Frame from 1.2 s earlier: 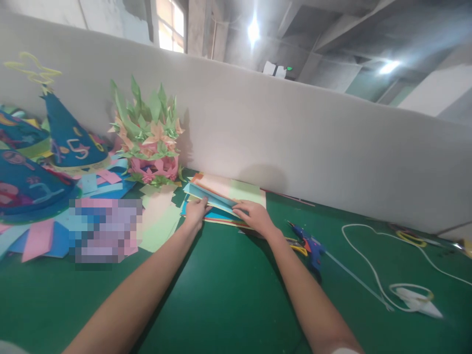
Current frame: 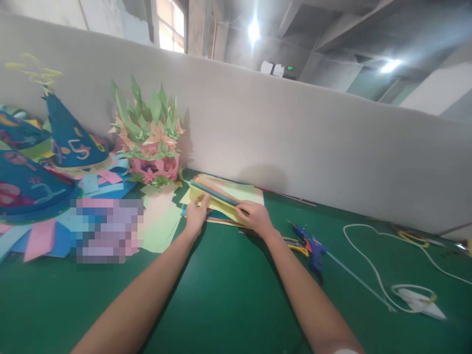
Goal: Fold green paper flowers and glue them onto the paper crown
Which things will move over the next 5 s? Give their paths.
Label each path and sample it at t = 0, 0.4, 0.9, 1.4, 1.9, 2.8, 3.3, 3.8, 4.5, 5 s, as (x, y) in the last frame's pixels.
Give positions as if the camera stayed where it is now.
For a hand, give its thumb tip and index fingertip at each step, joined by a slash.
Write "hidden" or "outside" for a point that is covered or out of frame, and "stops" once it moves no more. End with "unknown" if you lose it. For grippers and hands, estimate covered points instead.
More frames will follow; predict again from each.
stack of colored paper: (227, 196) (227, 198) (227, 198) (228, 197) (228, 198) (218, 203) stops
yellow paper sheets: (214, 206) (212, 205) (214, 205) (211, 202) (210, 203) (197, 255) (198, 270) (199, 276) (199, 284) (196, 310)
single yellow paper sheet: hidden hidden hidden hidden hidden (197, 255) (198, 270) (199, 276) (199, 284) (206, 282)
left hand: (209, 195)/(207, 196) (208, 198)/(210, 204) (211, 196)/(209, 205) (213, 197)/(211, 205) (214, 197)/(211, 205) (161, 240)/(167, 227) (160, 237)/(154, 202) unknown
right hand: (237, 208)/(235, 212) (235, 212)/(232, 210) (232, 213)/(230, 207) (232, 210)/(229, 203) (230, 211)/(228, 203) (224, 217)/(218, 211) (238, 250)/(228, 231) (243, 246)/(239, 220) (246, 335)/(220, 283) (242, 322)/(223, 278)

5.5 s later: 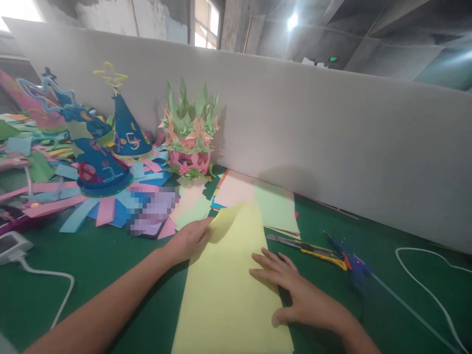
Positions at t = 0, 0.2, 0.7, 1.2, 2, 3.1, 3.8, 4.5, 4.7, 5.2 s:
yellow paper sheets: (230, 283) (230, 281) (229, 276) (234, 258) (233, 271) (231, 274) (231, 274) (238, 312) stops
single yellow paper sheet: (230, 280) (229, 278) (228, 273) (233, 258) (232, 269) (230, 271) (230, 269) (230, 248) (232, 247) (236, 250)
left hand: (210, 229)/(217, 229) (207, 227)/(211, 225) (203, 222)/(206, 220) (209, 216)/(209, 208) (206, 222)/(208, 207) (209, 222)/(200, 194) (200, 210)/(202, 199) (199, 209)/(198, 212) (203, 212)/(200, 215) (218, 225)/(213, 213)
right hand: (272, 324)/(252, 271) (274, 266)/(263, 246) (267, 221)/(262, 209) (279, 303)/(261, 255) (273, 314)/(258, 283) (268, 318)/(257, 298) (263, 310)/(254, 290) (268, 268)/(269, 275) (271, 256)/(270, 261) (270, 236)/(266, 242)

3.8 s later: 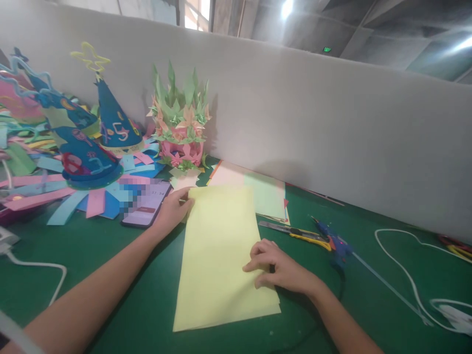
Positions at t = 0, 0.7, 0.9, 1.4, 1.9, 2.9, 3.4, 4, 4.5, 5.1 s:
yellow paper sheets: (223, 257) (228, 286) stops
single yellow paper sheet: (223, 255) (223, 235) (225, 234) (229, 236) (234, 244) (231, 249) (234, 252) (234, 251) (220, 253) (236, 225)
left hand: (193, 200)/(195, 190) (192, 199)/(192, 202) (196, 202)/(193, 204) (211, 213)/(207, 202) (211, 216)/(211, 211) (210, 217)/(213, 207) (213, 219)/(215, 209) (211, 221)/(213, 218) (210, 220)/(209, 227) (214, 219)/(209, 226)
right hand: (254, 289)/(246, 272) (259, 251)/(260, 258) (261, 241)/(261, 246) (261, 222)/(258, 229) (291, 226)/(272, 205) (251, 224)/(242, 218) (236, 220)/(230, 219) (229, 216)/(226, 222) (217, 218)/(216, 215) (241, 230)/(241, 217)

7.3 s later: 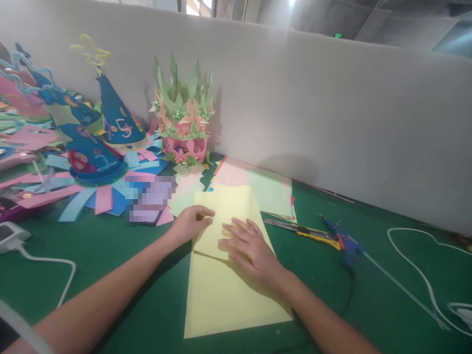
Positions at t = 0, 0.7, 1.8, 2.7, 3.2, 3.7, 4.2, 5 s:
single yellow paper sheet: (229, 225) (227, 225) (225, 225) (224, 225) (225, 226) (226, 226) (225, 226) (219, 219)
yellow utility knife: (307, 233) (307, 233) (307, 233) (307, 233) (307, 233) (307, 233) (307, 233) (298, 220)
left hand: (212, 219)/(213, 216) (211, 228)/(213, 219) (209, 228)/(210, 226) (203, 225)/(207, 228) (203, 223)/(207, 227) (203, 224)/(207, 227) (205, 223)/(207, 228) (199, 216)/(201, 221)
right hand: (231, 252)/(220, 240) (228, 256)/(215, 248) (227, 257)/(213, 249) (236, 242)/(224, 234) (250, 210)/(243, 206) (250, 209)/(246, 204) (248, 259)/(258, 258) (304, 229)/(293, 223)

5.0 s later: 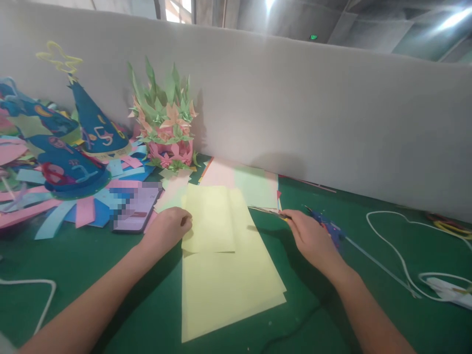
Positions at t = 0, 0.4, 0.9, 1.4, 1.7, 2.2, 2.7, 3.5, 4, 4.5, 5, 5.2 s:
single yellow paper sheet: (208, 220) (205, 215) (206, 215) (206, 217) (207, 220) (208, 221) (199, 227) (202, 237) (205, 238) (210, 240) stops
yellow utility knife: (282, 213) (253, 242) (253, 254) (255, 251) (255, 248) (256, 246) (255, 243) (257, 242) (287, 248) stops
left hand: (187, 219)/(190, 224) (183, 217)/(183, 224) (182, 221)/(179, 232) (190, 223)/(182, 233) (202, 233)/(188, 244) (194, 238)/(193, 248) (224, 272)/(222, 254) (224, 247)/(228, 227) (225, 246)/(229, 222) (211, 232)/(204, 211) (208, 231)/(199, 209) (208, 231)/(197, 208)
right hand: (288, 221)/(279, 216) (260, 250)/(258, 243) (263, 260)/(249, 253) (265, 256)/(251, 247) (259, 252)/(247, 243) (259, 249)/(249, 241) (263, 247)/(252, 242) (257, 245)/(247, 237) (234, 234)/(226, 225) (244, 234)/(239, 235) stops

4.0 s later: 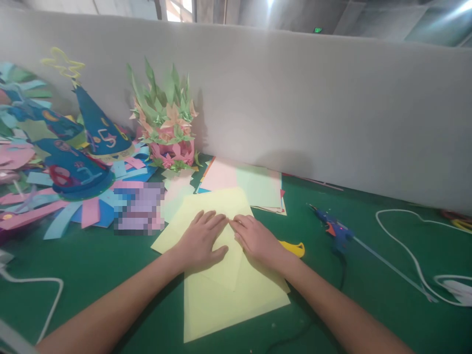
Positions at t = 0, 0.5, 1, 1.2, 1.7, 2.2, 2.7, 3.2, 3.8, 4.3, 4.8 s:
single yellow paper sheet: (206, 238) (212, 240) (214, 240) (213, 241) (208, 237) (203, 241) hidden hidden (206, 243) (205, 248) (208, 255)
yellow utility knife: (288, 247) (288, 247) (288, 247) (288, 247) (261, 242) (260, 244) (258, 240) (261, 237) (261, 246) (260, 245) (259, 251)
left hand: (227, 247)/(231, 222) (212, 232)/(205, 211) (210, 231)/(201, 209) (210, 232)/(199, 208) (216, 235)/(221, 218) (241, 259)/(238, 226) unknown
right hand: (236, 234)/(228, 225) (246, 234)/(241, 235) (247, 233)/(241, 235) (246, 233)/(242, 236) (262, 246)/(251, 232) (270, 248)/(260, 239) (267, 247)/(257, 236) (270, 242)/(258, 232) (268, 252)/(257, 242) (271, 252)/(260, 241) (268, 257)/(256, 247)

